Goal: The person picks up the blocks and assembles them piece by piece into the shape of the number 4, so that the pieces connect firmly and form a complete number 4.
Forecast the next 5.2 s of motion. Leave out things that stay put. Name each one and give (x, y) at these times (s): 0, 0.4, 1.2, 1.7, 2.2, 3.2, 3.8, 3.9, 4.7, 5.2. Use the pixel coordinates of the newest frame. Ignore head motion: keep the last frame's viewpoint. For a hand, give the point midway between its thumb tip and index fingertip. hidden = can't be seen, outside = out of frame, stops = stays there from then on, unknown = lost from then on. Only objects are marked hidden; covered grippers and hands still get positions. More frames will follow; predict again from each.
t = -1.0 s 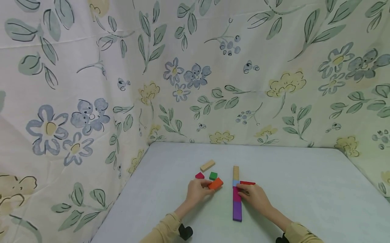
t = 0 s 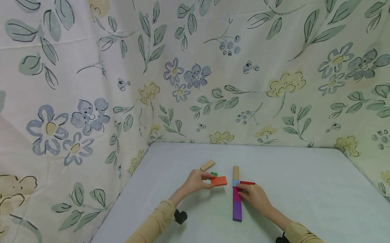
left hand: (215, 183) (219, 182) (222, 183) (221, 183) (221, 182) (222, 183) (222, 183) (222, 183) (223, 182) (216, 174)

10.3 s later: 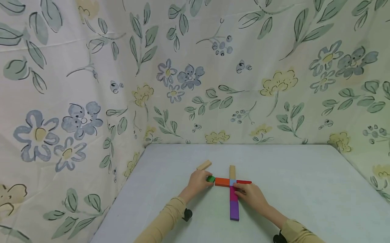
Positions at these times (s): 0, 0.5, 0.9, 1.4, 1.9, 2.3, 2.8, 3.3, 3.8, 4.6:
long natural wood block: (204, 165) (204, 165) (204, 165) (204, 165) (204, 165) (206, 165) (206, 165) (205, 165) (204, 164) (204, 156)
left hand: (213, 181) (213, 181) (213, 181) (212, 173) (205, 163) (202, 167) (202, 169) (201, 169) (200, 167) (200, 159)

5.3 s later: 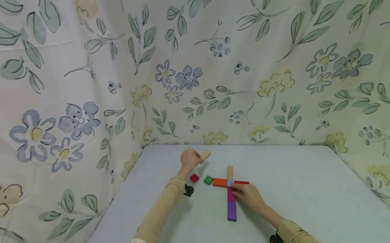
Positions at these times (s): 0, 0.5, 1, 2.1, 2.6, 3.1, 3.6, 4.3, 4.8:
long natural wood block: (205, 156) (210, 159) (215, 162) (217, 170) stops
left hand: (201, 160) (207, 163) (213, 167) (214, 172) (214, 174) (213, 175) (213, 174) (206, 166) (197, 167)

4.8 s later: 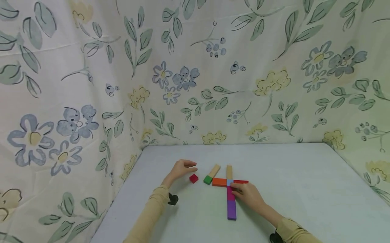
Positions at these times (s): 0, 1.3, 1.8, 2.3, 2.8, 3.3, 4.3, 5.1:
small magenta square block: (194, 178) (194, 178) (194, 178) (194, 180) (194, 178) (195, 174) (202, 159) (211, 153)
left hand: (196, 167) (193, 178) (193, 178) (192, 180) (192, 178) (194, 175) (201, 160) (210, 153)

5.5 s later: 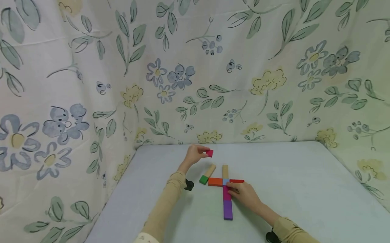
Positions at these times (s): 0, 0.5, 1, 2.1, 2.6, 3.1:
small magenta square block: (210, 153) (213, 157) (214, 159) (216, 162) stops
left hand: (209, 152) (213, 156) (213, 159) (215, 162) stops

